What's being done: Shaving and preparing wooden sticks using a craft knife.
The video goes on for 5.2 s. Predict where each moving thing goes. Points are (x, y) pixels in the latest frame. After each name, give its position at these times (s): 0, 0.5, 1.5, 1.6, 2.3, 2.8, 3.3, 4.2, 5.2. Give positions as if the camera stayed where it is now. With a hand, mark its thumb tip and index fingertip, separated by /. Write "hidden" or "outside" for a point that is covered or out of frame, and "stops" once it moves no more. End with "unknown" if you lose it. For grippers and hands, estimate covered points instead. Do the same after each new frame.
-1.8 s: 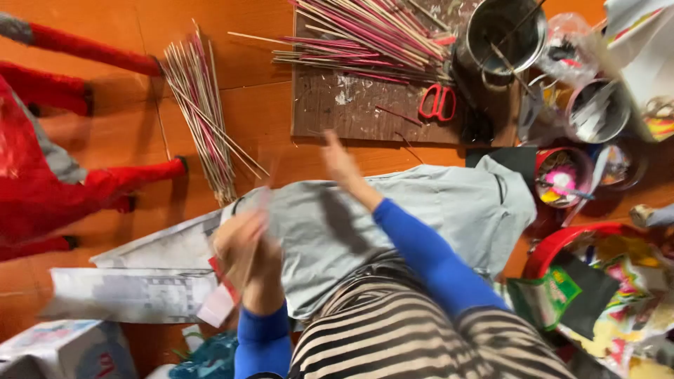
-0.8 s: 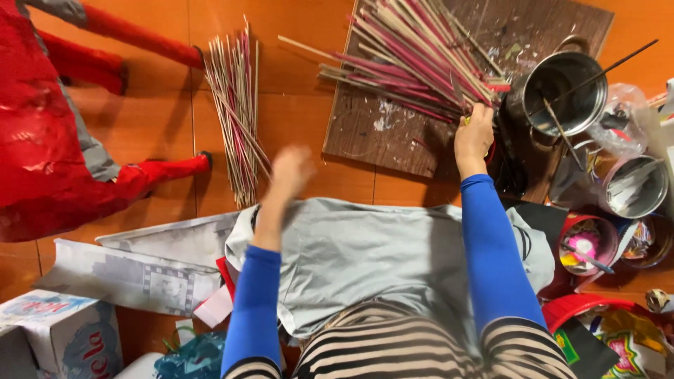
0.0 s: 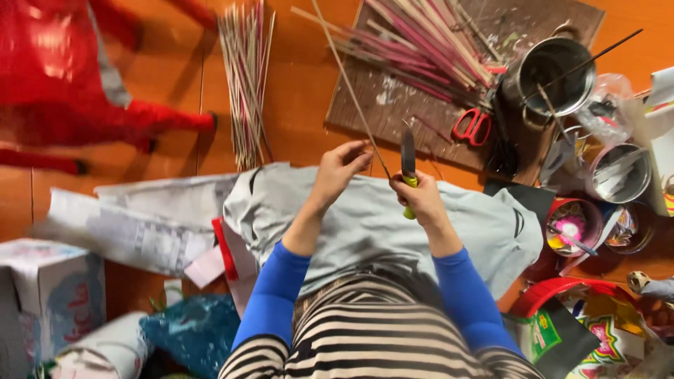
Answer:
knife with yellow-green handle: (409, 172) (389, 184) (390, 148) (399, 134) (421, 122) (391, 178) (372, 214) (371, 226) (379, 246)
long pale stick: (351, 89) (308, 100) (249, 106) hidden hidden hidden hidden hidden hidden
red stick with pale end: hidden hidden hidden hidden (389, 100) (330, 129) (341, 172) (353, 194) (361, 211)
left hand: (364, 155)/(366, 144) (353, 170)/(359, 165) (267, 126)/(225, 109) (274, 135)/(228, 117) (265, 138)/(238, 120) (298, 90)/(303, 80) (332, 176)/(335, 162) (347, 200)/(349, 190) (359, 215)/(363, 211)
right hand: (392, 182)/(394, 182) (369, 195)/(369, 192) (382, 161)/(380, 151) (395, 145)/(395, 134) (419, 125)/(420, 121) (375, 191)/(373, 183) (383, 211)/(357, 189) (381, 225)/(357, 197) (393, 248)/(363, 227)

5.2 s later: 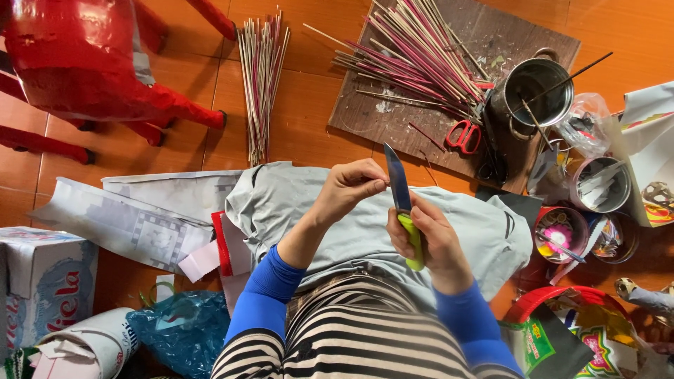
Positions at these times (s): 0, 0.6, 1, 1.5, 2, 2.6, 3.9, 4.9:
knife with yellow-green handle: (403, 208) (405, 220) (401, 220) (404, 217) (397, 213) (388, 208) (403, 197) (388, 185)
red stick with pale end: (383, 183) (349, 188) (334, 182) (332, 197) (344, 196) (353, 201) (401, 193) (430, 171)
left hand: (382, 186)/(385, 183) (381, 195)/(379, 197) (383, 206)/(379, 203) (378, 207)/(378, 208) (376, 201)/(380, 201) (378, 205)/(377, 209) (373, 195)/(377, 194) (367, 176)/(367, 162)
right hand: (417, 207)/(387, 193) (417, 220)/(391, 208) (415, 222)/(397, 215) (420, 218)/(400, 194) (414, 210)/(380, 194) (403, 205)/(370, 212) (423, 193)/(387, 171) (397, 176)/(376, 180)

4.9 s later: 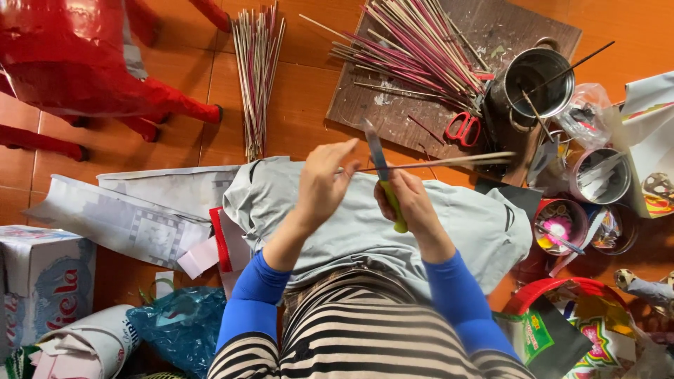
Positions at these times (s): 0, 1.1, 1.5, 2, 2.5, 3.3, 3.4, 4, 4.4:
knife with yellow-green handle: (384, 179) (379, 166) (375, 163) (386, 129) (401, 102) (359, 162) (365, 159) (393, 170) (392, 190)
red stick with pale end: (427, 164) (300, 106) (309, 93) (286, 80) (267, 69) stops
pale wooden stick: (400, 92) (400, 92) (400, 92) (400, 92) (401, 90) (345, 152) (347, 152) (371, 158) (373, 158)
left hand: (362, 170)/(363, 156) (301, 105)/(305, 106) (313, 101)/(320, 101) (263, 89)/(239, 70) (323, 153)/(324, 148) (340, 136)/(347, 128) (343, 145)/(349, 132) (369, 164)/(373, 155) (370, 167)/(375, 157)
right hand: (393, 169)/(372, 174) (369, 165)/(360, 164) (359, 173)/(358, 173) (378, 132)/(378, 127) (400, 102)/(400, 96) (346, 163)/(344, 151) (351, 161)/(349, 151) (404, 164)/(382, 143) (410, 184)/(378, 170)

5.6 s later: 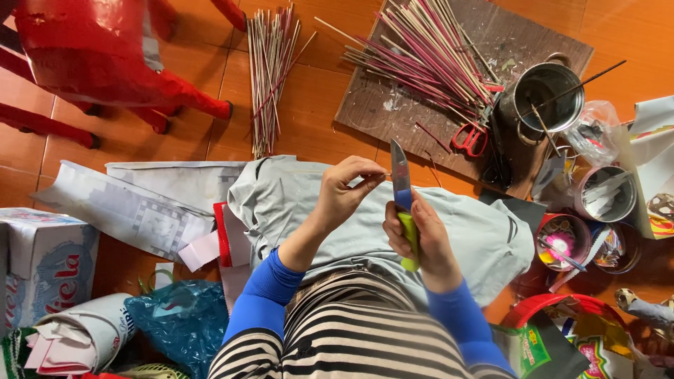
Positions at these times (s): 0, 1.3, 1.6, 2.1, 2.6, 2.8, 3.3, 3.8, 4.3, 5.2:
knife with yellow-green handle: (403, 206) (400, 218) (400, 216) (394, 210) (392, 207) (399, 205) (399, 197) (392, 194) (388, 196) (372, 195)
pale wooden stick: (383, 175) (347, 174) (346, 173) (357, 188) (359, 190) (363, 188) (380, 183) (395, 177) (405, 176) (362, 167)
left hand: (382, 181)/(384, 172) (383, 199)/(380, 194) (386, 204)/(381, 199) (384, 201)/(384, 200) (381, 196)/(383, 197) (379, 192)/(382, 196) (374, 187)/(380, 194) (374, 183)/(377, 192) (376, 182)/(379, 191) (363, 164)/(367, 155)
right hand: (420, 200)/(390, 191) (410, 222)/(392, 200) (412, 218)/(400, 207) (411, 211)/(384, 189) (406, 202)/(377, 197) (409, 198)/(382, 183) (411, 191)/(385, 165) (405, 185)/(380, 163) (400, 185)/(376, 165) (368, 170)/(365, 149)

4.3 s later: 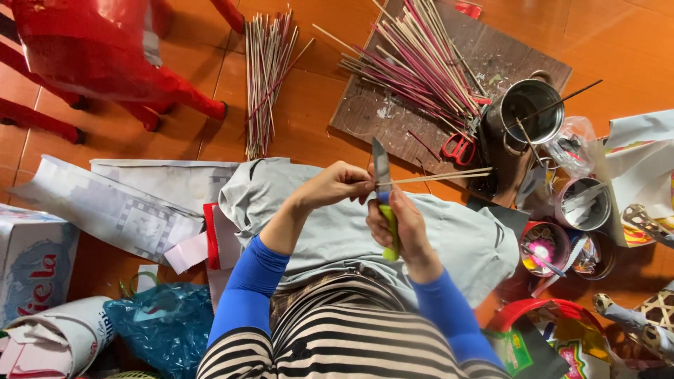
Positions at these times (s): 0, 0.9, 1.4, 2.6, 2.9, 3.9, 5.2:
knife with yellow-green handle: (384, 200) (366, 200) (390, 195) hidden hidden hidden hidden
bundle of red and pale sticks: (417, 69) (417, 69) (417, 69) (417, 69) (429, 72) (416, 132) (407, 149)
pale wooden stick: (400, 181) (357, 172) (287, 69) hidden hidden hidden hidden
left hand: (373, 186)/(374, 195) (360, 168)/(365, 160) (284, 95)/(286, 92) (301, 156)/(299, 157) (302, 158)/(300, 159) (355, 159)/(348, 151) (360, 199)/(362, 192)
right hand: (397, 189)/(373, 169) (362, 175)/(359, 154) (381, 188)/(384, 179) (442, 116)/(441, 113) (435, 96)/(446, 78) (415, 135)/(432, 120) (398, 158)/(404, 160)

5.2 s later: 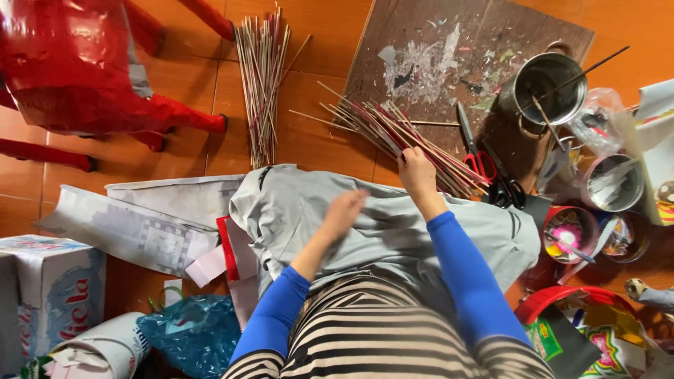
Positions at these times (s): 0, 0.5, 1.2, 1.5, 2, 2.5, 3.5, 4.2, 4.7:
knife with yellow-green handle: hidden (374, 181) (374, 209) (400, 222) (374, 211) (376, 210) (387, 234) (380, 225) (379, 217)
red stick with pale end: (388, 132) (346, 156) (360, 181) (361, 185) (358, 186) (364, 179) (349, 207) (333, 205) (348, 197)
left hand: (363, 201)/(365, 193) (341, 158)/(341, 150) (359, 189)/(358, 182) (359, 190)/(358, 184) (356, 189)/(356, 183) (363, 182)/(367, 181) (372, 217)/(373, 215) (369, 211)/(371, 211) (370, 195)/(370, 200)
right hand: (398, 158)/(404, 158) (371, 192)/(374, 179) (375, 212)/(365, 183) (394, 196)/(391, 171) (379, 211)/(367, 187) (381, 209)/(368, 184) (400, 236)/(384, 222) (393, 225)/(366, 210) (389, 213)/(368, 200)

